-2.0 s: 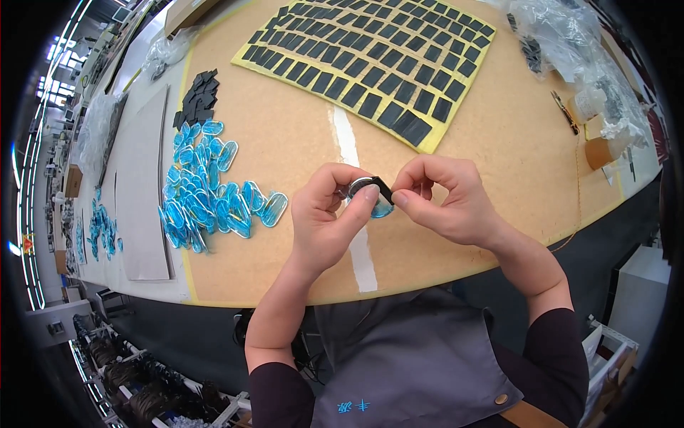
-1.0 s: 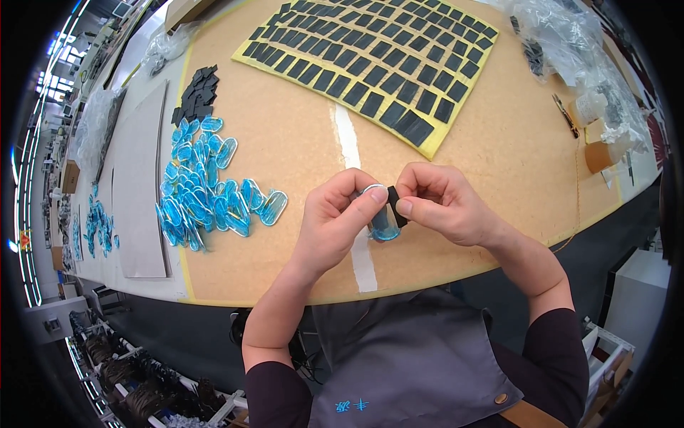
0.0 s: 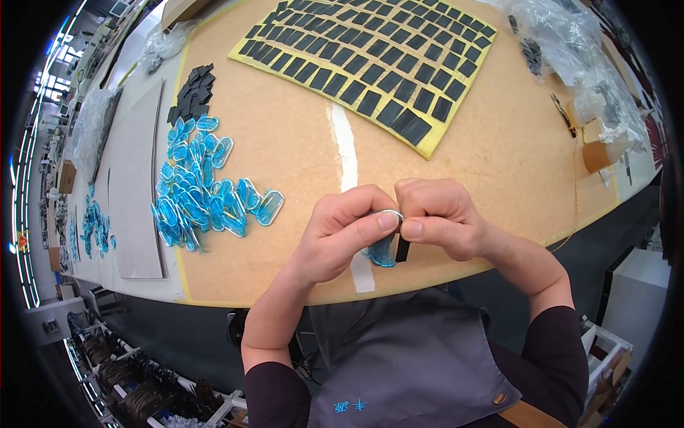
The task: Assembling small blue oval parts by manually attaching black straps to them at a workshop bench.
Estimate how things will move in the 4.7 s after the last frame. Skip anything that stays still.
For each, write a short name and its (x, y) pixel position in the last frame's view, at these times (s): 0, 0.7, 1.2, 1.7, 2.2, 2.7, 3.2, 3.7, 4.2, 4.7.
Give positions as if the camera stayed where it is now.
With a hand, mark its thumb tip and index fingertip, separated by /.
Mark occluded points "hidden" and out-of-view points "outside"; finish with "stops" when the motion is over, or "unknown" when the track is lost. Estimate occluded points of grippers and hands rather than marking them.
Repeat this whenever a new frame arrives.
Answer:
blue oval metal buckle: (383, 239) (388, 207) (387, 202) (382, 206) (391, 189) (388, 195) (369, 195) (375, 205) (377, 215) (383, 228)
short black strap: (403, 242) (402, 195) (394, 196) (389, 202) (403, 207) (393, 208) (383, 188) (391, 196) (395, 211) (403, 229)
left hand: (388, 215)/(394, 226) (386, 215)/(379, 195) (387, 207)/(388, 189) (386, 215)/(388, 197) (383, 217)/(390, 214) (383, 215)/(381, 206) (373, 188)/(374, 171) (375, 194)/(377, 186) (380, 203)/(382, 199) (388, 214)/(391, 211)
right hand: (406, 228)/(416, 235) (409, 210)/(416, 194) (407, 203)/(408, 181) (407, 212)/(413, 200) (402, 202)/(413, 170) (407, 211)/(414, 186) (397, 204)/(405, 204) (400, 211)/(412, 218) (397, 223)/(420, 231) (406, 219)/(425, 232)

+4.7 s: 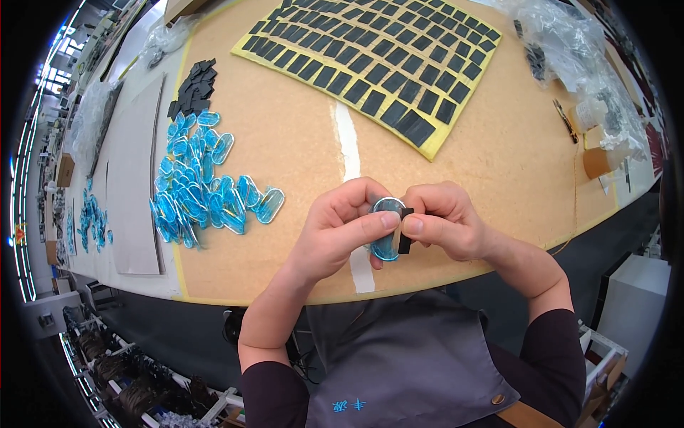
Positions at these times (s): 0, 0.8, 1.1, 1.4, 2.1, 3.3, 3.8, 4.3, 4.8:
blue oval metal buckle: (386, 229) (378, 213) (378, 209) (380, 216) (394, 229) (387, 219) (388, 219) (389, 210) (383, 223)
short black strap: (406, 231) (396, 215) (395, 213) (397, 220) (404, 242) (406, 220) (405, 217) stops
left hand: (391, 215)/(394, 212) (381, 196)/(391, 194) (381, 189)/(390, 183) (383, 195)/(391, 189) (394, 221)/(401, 208) (390, 202)/(388, 189) (386, 225)/(391, 216) (381, 223)/(385, 216) (390, 226)/(388, 216)
right hand: (410, 221)/(427, 234) (400, 215)/(412, 222) (403, 212)/(412, 226) (402, 218)/(414, 228) (408, 236)/(422, 238) (403, 216)/(421, 223) (403, 219)/(408, 207) (406, 218)/(408, 203) (399, 224)/(406, 207)

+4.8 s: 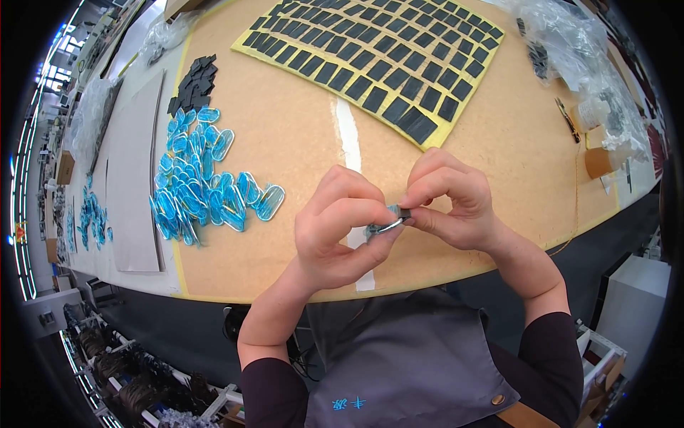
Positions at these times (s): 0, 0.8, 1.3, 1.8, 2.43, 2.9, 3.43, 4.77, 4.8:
blue oval metal buckle: (385, 221) (391, 227) (388, 227) (400, 197) (418, 206) (417, 214) (424, 212) (131, 162) (133, 158)
short black strap: (404, 214) (409, 222) (406, 217) (398, 193) (397, 204) (401, 208) (423, 205) (128, 170) (129, 167)
left hand: (392, 224)/(390, 214) (403, 227)/(399, 221) (397, 226)/(393, 219) (389, 202)/(381, 176) (397, 212)/(400, 195) (396, 216)/(395, 202) (400, 209)/(399, 204) (132, 166)/(140, 165) (134, 162)/(142, 161)
right hand: (401, 222)/(408, 205) (414, 218)/(422, 212) (410, 220)/(419, 210) (415, 201)/(420, 186) (413, 211)/(422, 197) (416, 212)/(428, 200) (420, 213)/(431, 209) (391, 177)/(394, 174) (394, 178)/(396, 175)

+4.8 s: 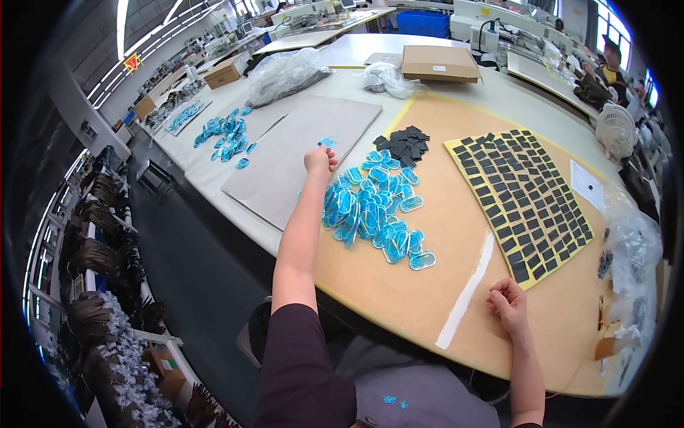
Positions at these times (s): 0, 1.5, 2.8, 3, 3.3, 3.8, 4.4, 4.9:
blue oval metal buckle: (328, 142) (365, 110) stops
short black strap: (321, 144) (361, 112) stops
blue oval metal buckle: (422, 261) (422, 261) (422, 261) (422, 261) (459, 260) (496, 267) (493, 249) (495, 254)
left hand: (323, 144)/(329, 150) (342, 107)/(345, 109) (379, 215)/(366, 194) (437, 247)/(447, 229) (445, 247)/(454, 237) (487, 256)/(485, 263) (482, 245)/(485, 250) (484, 252)/(488, 254)
right hand: (495, 292)/(496, 292) (496, 298)/(499, 297) (485, 291)/(486, 288) (469, 266)/(473, 257) (458, 265)/(466, 253) (511, 256)/(502, 253) (499, 263)/(496, 260) (504, 263)/(498, 260)

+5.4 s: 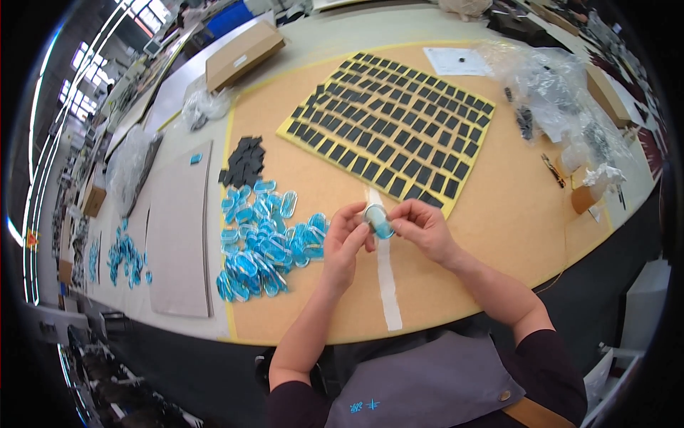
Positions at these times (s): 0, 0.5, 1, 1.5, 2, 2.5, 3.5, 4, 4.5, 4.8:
blue oval metal buckle: (377, 221) (379, 225) (369, 224) (364, 223) (377, 221) (377, 229) (384, 233) (385, 238) (380, 240) (387, 233)
left hand: (364, 225)/(366, 209) (364, 230)/(367, 225) (356, 226)/(358, 219) (355, 224)/(355, 216) (356, 229)/(360, 219) (351, 235)/(362, 224) (358, 242)/(365, 236) (358, 240)/(367, 238) (382, 251)/(392, 250) (378, 253)/(378, 240)
right hand: (396, 223)/(391, 218) (388, 235)/(385, 233) (472, 206)/(506, 157) (447, 196)/(445, 175) (390, 227)/(389, 228) (393, 234)/(394, 240) (402, 240)/(403, 245) (406, 244)/(402, 240) (399, 238)/(396, 239) (406, 225)/(406, 229)

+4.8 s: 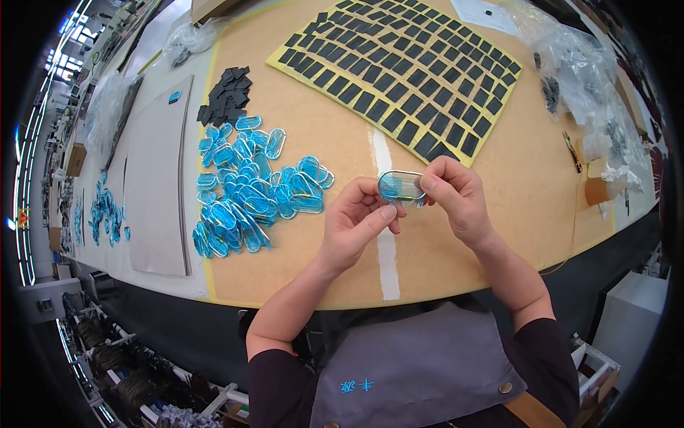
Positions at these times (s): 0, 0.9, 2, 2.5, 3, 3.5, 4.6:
blue oval metal buckle: (403, 186) (399, 187) (384, 192) (385, 190) (385, 191) (384, 191) (394, 184)
left hand: (389, 210)/(390, 193) (386, 207)/(386, 194) (368, 198)/(371, 187) (369, 196)/(371, 184) (368, 197)/(370, 187) (369, 197)/(371, 187) (379, 203)/(379, 192)
right hand: (428, 181)/(426, 185) (424, 184)/(423, 187) (406, 208)/(406, 206) (409, 205)/(408, 203) (408, 206)/(407, 202) (409, 205)/(408, 202) (421, 186)/(418, 195)

